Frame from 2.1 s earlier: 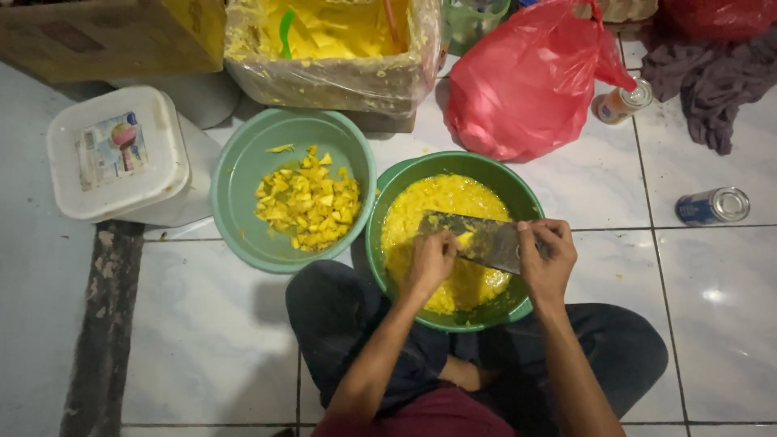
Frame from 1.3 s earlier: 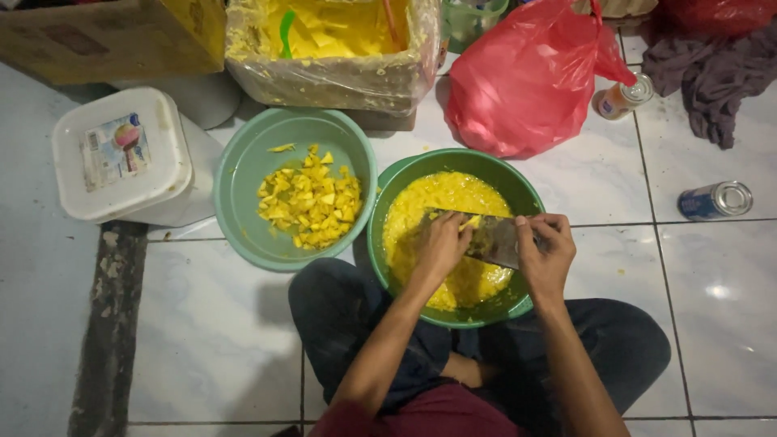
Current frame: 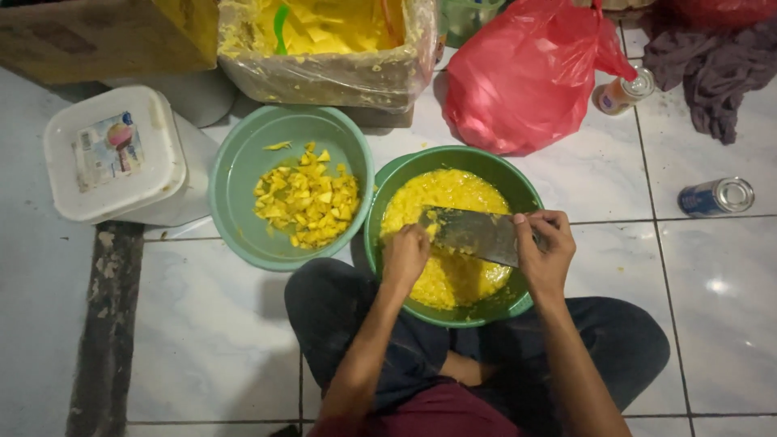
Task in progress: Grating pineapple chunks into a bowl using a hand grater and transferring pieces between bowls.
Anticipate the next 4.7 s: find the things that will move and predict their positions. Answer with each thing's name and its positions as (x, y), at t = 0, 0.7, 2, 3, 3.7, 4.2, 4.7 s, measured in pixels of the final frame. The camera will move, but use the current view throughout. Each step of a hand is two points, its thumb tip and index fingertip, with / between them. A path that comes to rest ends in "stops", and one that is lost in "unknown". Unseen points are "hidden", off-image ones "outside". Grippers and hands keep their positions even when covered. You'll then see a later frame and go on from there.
yellow pineapple chunk: (431, 229) (423, 245) (443, 229) (429, 242) (443, 238) (446, 227) (456, 240)
left hand: (422, 237)/(424, 239) (409, 249)/(414, 239) (435, 225)/(439, 237) (425, 238)/(422, 235) (440, 234)/(443, 239) (442, 230)/(443, 226) (450, 239)/(451, 232)

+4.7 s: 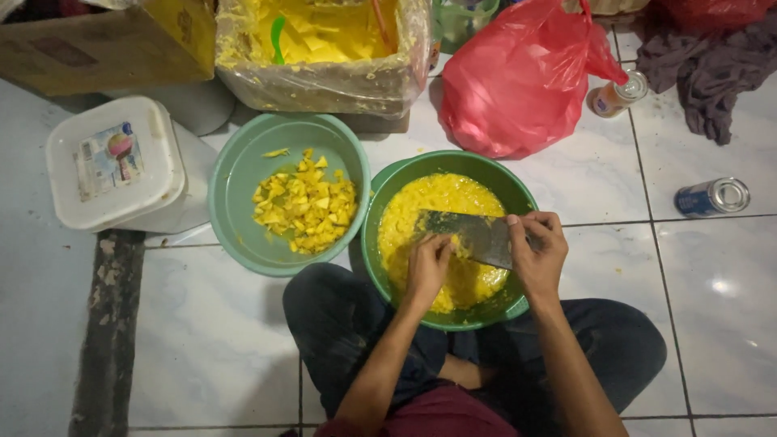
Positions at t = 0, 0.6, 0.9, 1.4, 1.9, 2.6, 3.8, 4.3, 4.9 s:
yellow pineapple chunk: (454, 243) (460, 238) (459, 232) (462, 227) (460, 226) hidden hidden hidden hidden
left hand: (448, 241)/(449, 235) (452, 233)/(458, 233) (450, 240)/(454, 239) (453, 240)/(456, 244) (462, 227)/(458, 221) (319, 217)/(312, 190) (365, 219)/(367, 217) (401, 242)/(397, 247) (425, 231)/(423, 225)
right hand: (512, 217)/(508, 226) (515, 219)/(513, 227) (516, 220)/(514, 226) (516, 218)/(512, 226) (513, 218)/(510, 229) (522, 221)/(522, 223) (525, 220)/(524, 220) (521, 219)/(522, 224) (516, 217)/(513, 221)

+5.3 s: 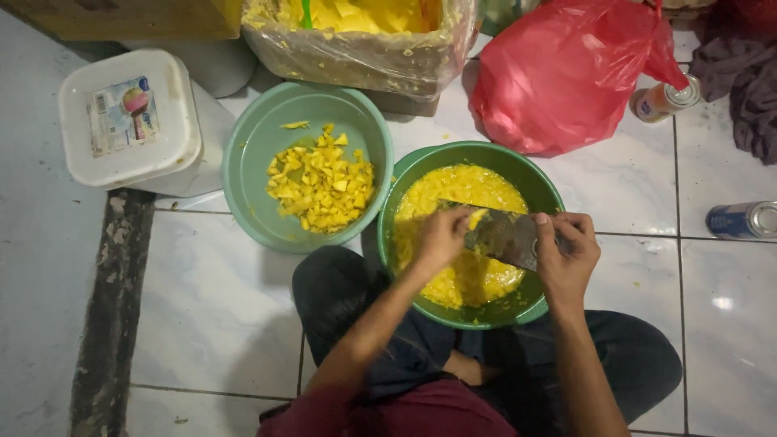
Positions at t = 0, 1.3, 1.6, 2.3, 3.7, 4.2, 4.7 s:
yellow pineapple chunk: (476, 218) (491, 236) (489, 241) hidden hidden hidden hidden
yellow pineapple chunk: hidden hidden hidden hidden (440, 212) (470, 232) (475, 229)
left hand: (466, 222)/(472, 215) (485, 241)/(487, 245) (483, 244)/(483, 241) (330, 186)/(329, 169) (445, 220)/(443, 203) (465, 233)/(458, 214) (467, 206)/(468, 242)

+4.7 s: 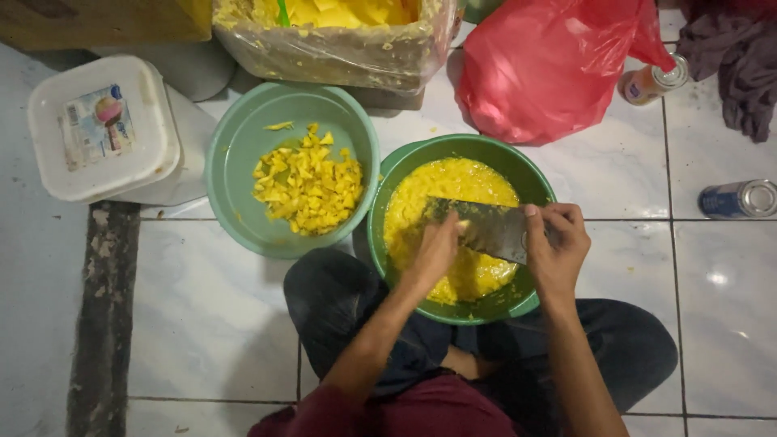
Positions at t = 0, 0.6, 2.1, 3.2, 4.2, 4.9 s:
yellow pineapple chunk: (463, 226) (465, 229) (457, 232) (441, 230) (457, 238) (463, 234)
left hand: (454, 203)/(456, 239) (456, 242)/(461, 237) (449, 238)/(450, 237) (424, 214)/(435, 232) (455, 233)/(451, 235) (455, 230)/(457, 234)
right hand: (530, 207)/(526, 211) (529, 207)/(525, 215) (530, 206)/(515, 210) (547, 202)/(524, 198) (530, 205)/(524, 202) (528, 203)/(522, 200)

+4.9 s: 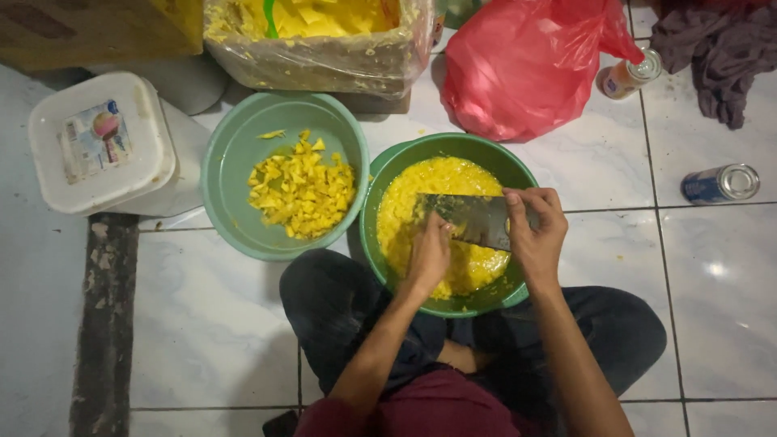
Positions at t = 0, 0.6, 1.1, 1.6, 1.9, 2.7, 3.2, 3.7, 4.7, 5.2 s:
yellow pineapple chunk: (453, 229) (445, 228) (429, 220) hidden hidden hidden hidden hidden hidden hidden
yellow pineapple chunk: hidden hidden hidden hidden hidden (340, 176) (453, 225) (455, 225) (450, 230) (455, 232)
left hand: (445, 226)/(448, 230) (427, 197)/(440, 216) (412, 205)/(423, 209) (406, 215)/(407, 211) (304, 200)/(306, 201) (336, 181)/(335, 167) (457, 229)/(454, 224) (453, 217)/(456, 221) (449, 228)/(450, 229) (451, 227)/(453, 233)

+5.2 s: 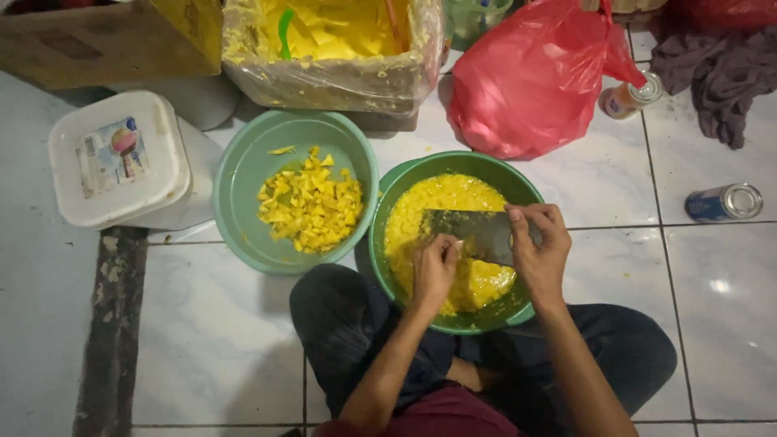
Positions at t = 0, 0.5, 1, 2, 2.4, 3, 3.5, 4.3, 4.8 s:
yellow pineapple chunk: (459, 245) (456, 242) (452, 248) (445, 257) (455, 228) (446, 234) (458, 232) stops
left hand: (455, 240)/(457, 246) (452, 236)/(457, 240) (423, 265)/(424, 267) (434, 254)/(439, 261) (456, 232)/(456, 226) (440, 228)/(441, 228) (461, 237)/(456, 225) (461, 231)/(462, 232) (468, 239)/(464, 237)

